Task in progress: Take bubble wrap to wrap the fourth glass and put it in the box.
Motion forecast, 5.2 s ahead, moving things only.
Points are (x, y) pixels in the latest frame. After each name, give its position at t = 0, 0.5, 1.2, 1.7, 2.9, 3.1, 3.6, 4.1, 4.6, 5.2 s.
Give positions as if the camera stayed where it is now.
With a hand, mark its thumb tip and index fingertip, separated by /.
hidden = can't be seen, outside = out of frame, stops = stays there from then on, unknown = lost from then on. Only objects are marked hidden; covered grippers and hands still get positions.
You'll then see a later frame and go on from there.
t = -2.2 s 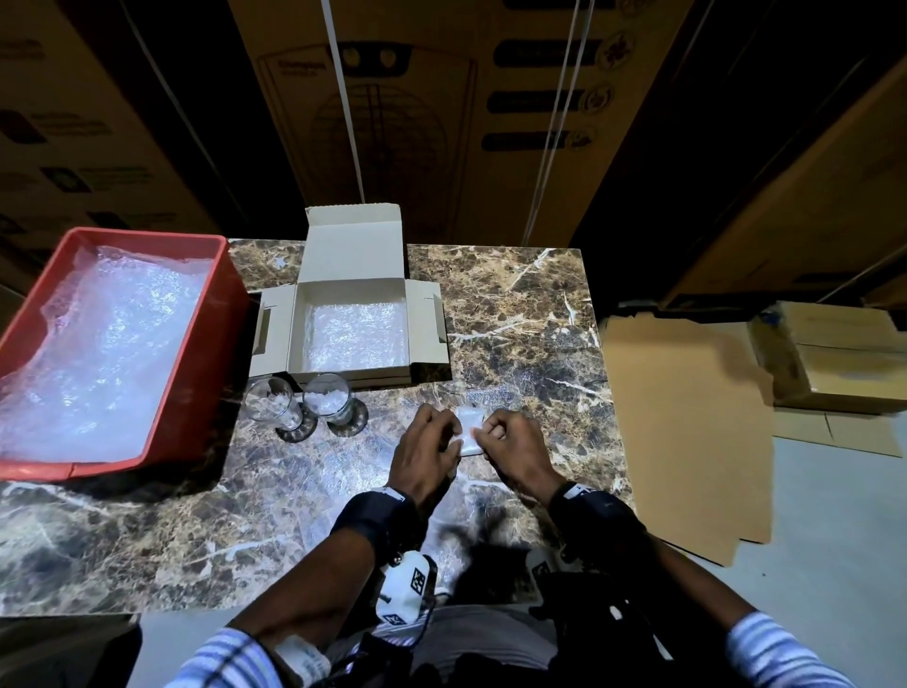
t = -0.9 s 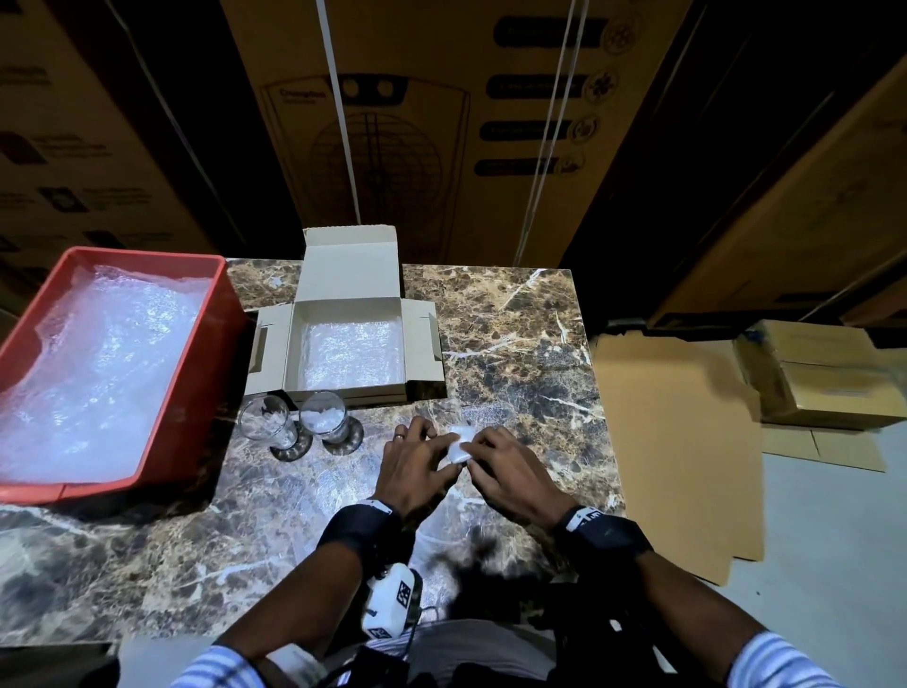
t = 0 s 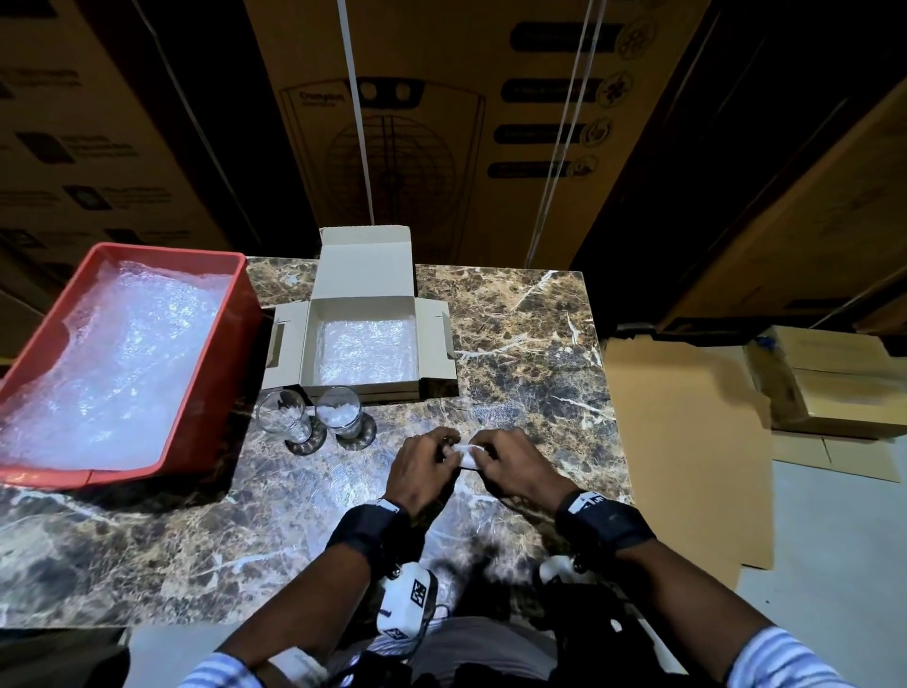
small folded bubble wrap piece: (468, 455) (466, 461) (459, 451) (403, 408) (315, 416) (317, 417) (321, 411) stops
left hand: (460, 451)/(460, 442) (456, 451)/(456, 457) (458, 464)/(465, 463) (407, 406)/(409, 400) (338, 431)/(332, 407) (344, 431)/(332, 404) (354, 429)/(333, 395) (346, 425)/(332, 392) (348, 428)/(328, 404) (351, 432)/(336, 397)
right hand: (476, 448)/(474, 454) (475, 451)/(477, 461) (465, 448)/(467, 459) (405, 408)/(402, 412) (337, 407)/(334, 394) (339, 411)/(340, 390) (343, 409)/(333, 368) (340, 423)/(341, 390) (346, 412)/(337, 384) (344, 415)/(339, 388)

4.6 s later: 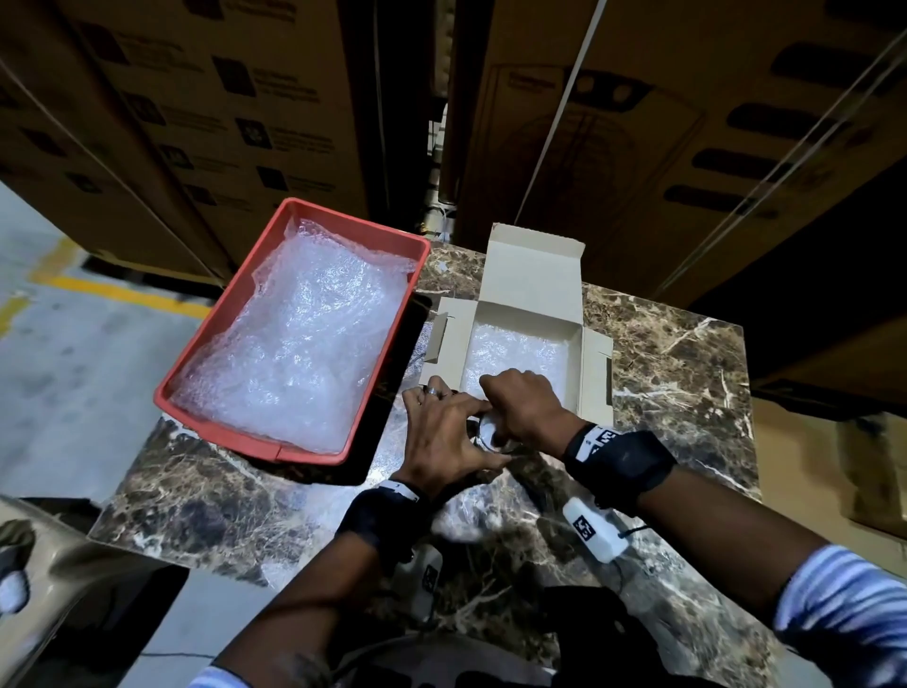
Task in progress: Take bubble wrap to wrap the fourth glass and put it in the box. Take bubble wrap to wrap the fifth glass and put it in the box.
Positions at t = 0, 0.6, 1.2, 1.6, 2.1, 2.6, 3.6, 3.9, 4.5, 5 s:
clear bubble wrap sheet: hidden hidden hidden hidden (305, 326) (319, 332) (321, 320) (401, 302) (612, 459) (641, 564)
left hand: (522, 461)/(492, 423) (520, 463)/(500, 417) (475, 391)/(465, 362) (346, 353)/(341, 326) (294, 396)/(301, 383) (295, 396)/(299, 389) (254, 239)/(301, 266) (303, 268)/(392, 274) (559, 425)/(552, 362) (593, 518)/(603, 496)
right hand: (497, 430)/(495, 400) (506, 439)/(504, 408) (504, 379)/(504, 385) (389, 341)/(388, 343) (346, 374)/(325, 356) (350, 383)/(342, 371) (378, 316)/(381, 332) (446, 274)/(459, 280) (693, 447)/(725, 401) (720, 557)/(706, 532)

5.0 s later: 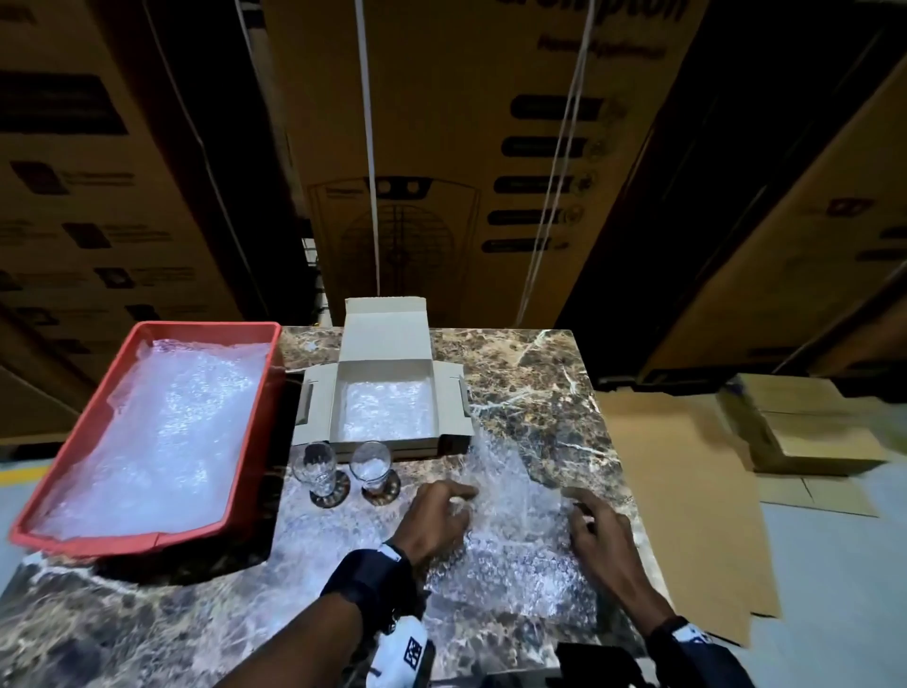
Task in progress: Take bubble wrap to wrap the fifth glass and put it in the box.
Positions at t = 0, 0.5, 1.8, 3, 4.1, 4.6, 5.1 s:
clear bubble wrap sheet: (513, 536) (506, 555) (517, 536) (518, 491) (522, 487) (524, 483) (520, 493)
left hand: (467, 512)/(475, 492) (478, 588)/(476, 533) (483, 550)/(485, 559) (488, 498)/(456, 458) (476, 522)/(467, 455) (509, 508)/(518, 471) (490, 530)/(477, 471)
right hand: (573, 506)/(559, 490) (554, 570)/(544, 548) (531, 602)/(529, 557) (569, 484)/(568, 479) (578, 493)/(580, 493) (528, 504)/(528, 479) (541, 518)/(554, 476)

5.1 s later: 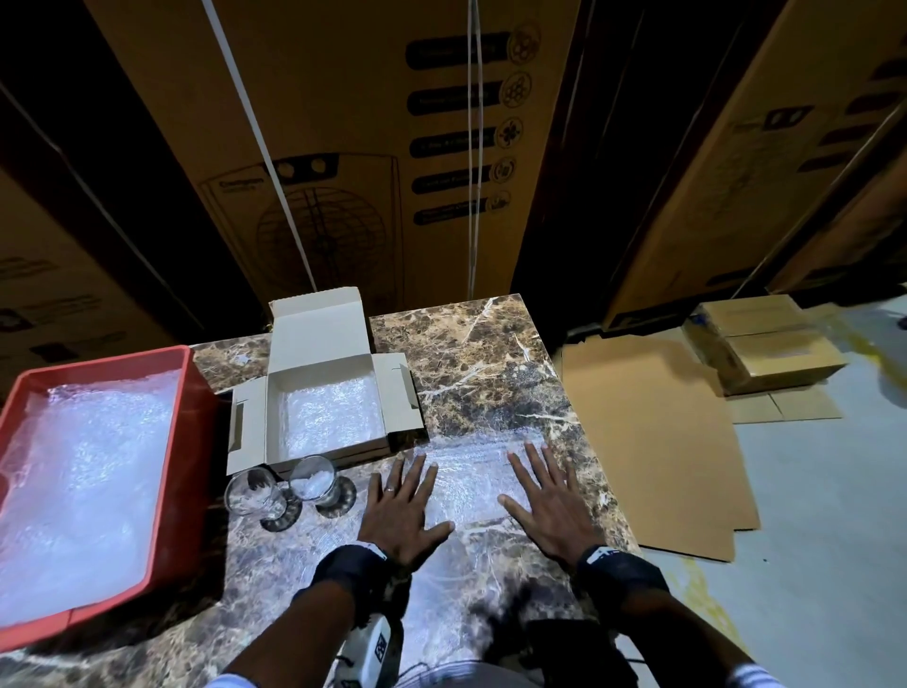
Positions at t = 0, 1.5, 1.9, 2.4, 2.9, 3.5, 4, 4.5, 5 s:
clear bubble wrap sheet: (479, 478) (485, 487) (489, 477) (486, 476) (503, 477) (484, 479) stops
left hand: (453, 522)/(434, 462) (429, 499)/(429, 503) (441, 475)/(432, 444) (435, 492)/(428, 451) (498, 511)/(492, 449) (471, 530)/(459, 468) (460, 521)/(449, 461) (466, 507)/(469, 494) (433, 476)/(428, 482)
right hand: (504, 499)/(513, 453) (545, 516)/(542, 523) (551, 480)/(546, 487) (547, 477)/(552, 477) (518, 474)/(518, 452) (504, 518)/(510, 471) (522, 508)/(523, 474) (508, 491)/(511, 500) (544, 490)/(540, 494)

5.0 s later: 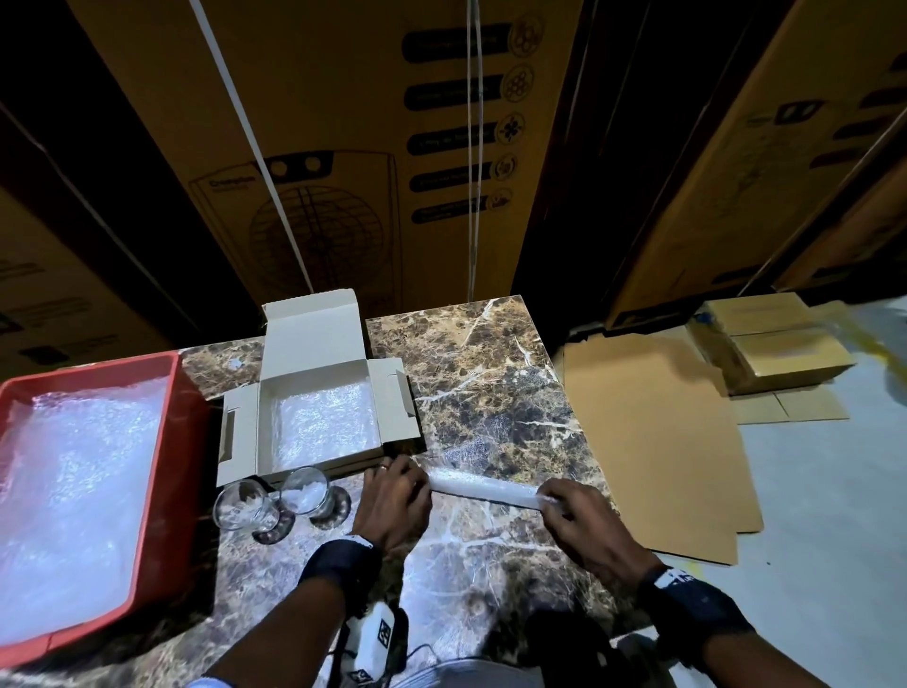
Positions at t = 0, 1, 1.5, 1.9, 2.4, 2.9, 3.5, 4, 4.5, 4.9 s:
clear bubble wrap sheet: (483, 488) (502, 489) (500, 491) (514, 494) (500, 495) (503, 497) (515, 489) stops
left hand: (430, 487)/(425, 493) (511, 560)/(506, 488) (453, 525)/(449, 472) (513, 543)/(506, 488) (527, 557)/(528, 532) (513, 527)/(523, 525) (515, 506)/(515, 474) (512, 510)/(511, 457) (509, 515)/(512, 482) (508, 523)/(509, 473)
right hand: (544, 502)/(540, 506) (548, 495)/(549, 493) (565, 515)/(559, 507) (564, 517)/(563, 518) (548, 551)/(552, 553) (545, 558)/(515, 504) (518, 509)/(527, 531) (518, 504)/(525, 525) (517, 505)/(531, 508) (525, 551)/(518, 520)

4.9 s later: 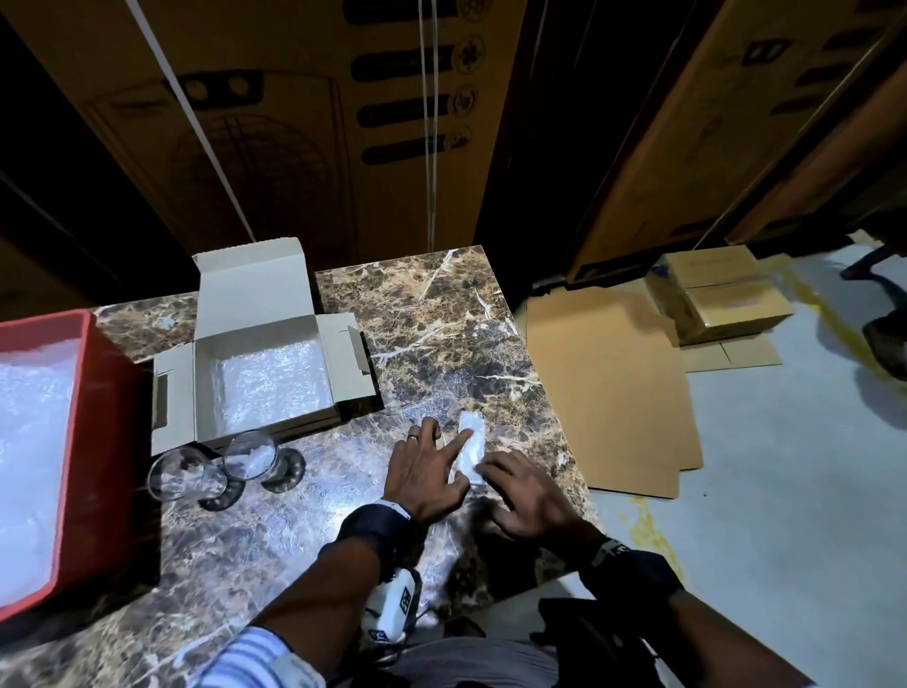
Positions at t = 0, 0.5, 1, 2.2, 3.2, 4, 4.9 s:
clear bubble wrap sheet: (471, 445) (474, 444) (473, 451) (470, 448) (417, 444) (241, 460) (240, 462)
left hand: (466, 476)/(468, 428) (464, 493)/(471, 450) (472, 468)/(472, 469) (467, 468)/(461, 447) (407, 462)/(406, 445) (276, 483)/(230, 431) (260, 478)/(239, 446)
right hand: (484, 502)/(477, 472) (477, 476)/(475, 477) (484, 486)/(474, 467) (482, 448)/(472, 444) (417, 465)/(421, 442) (245, 452)/(238, 446) (253, 455)/(249, 445)

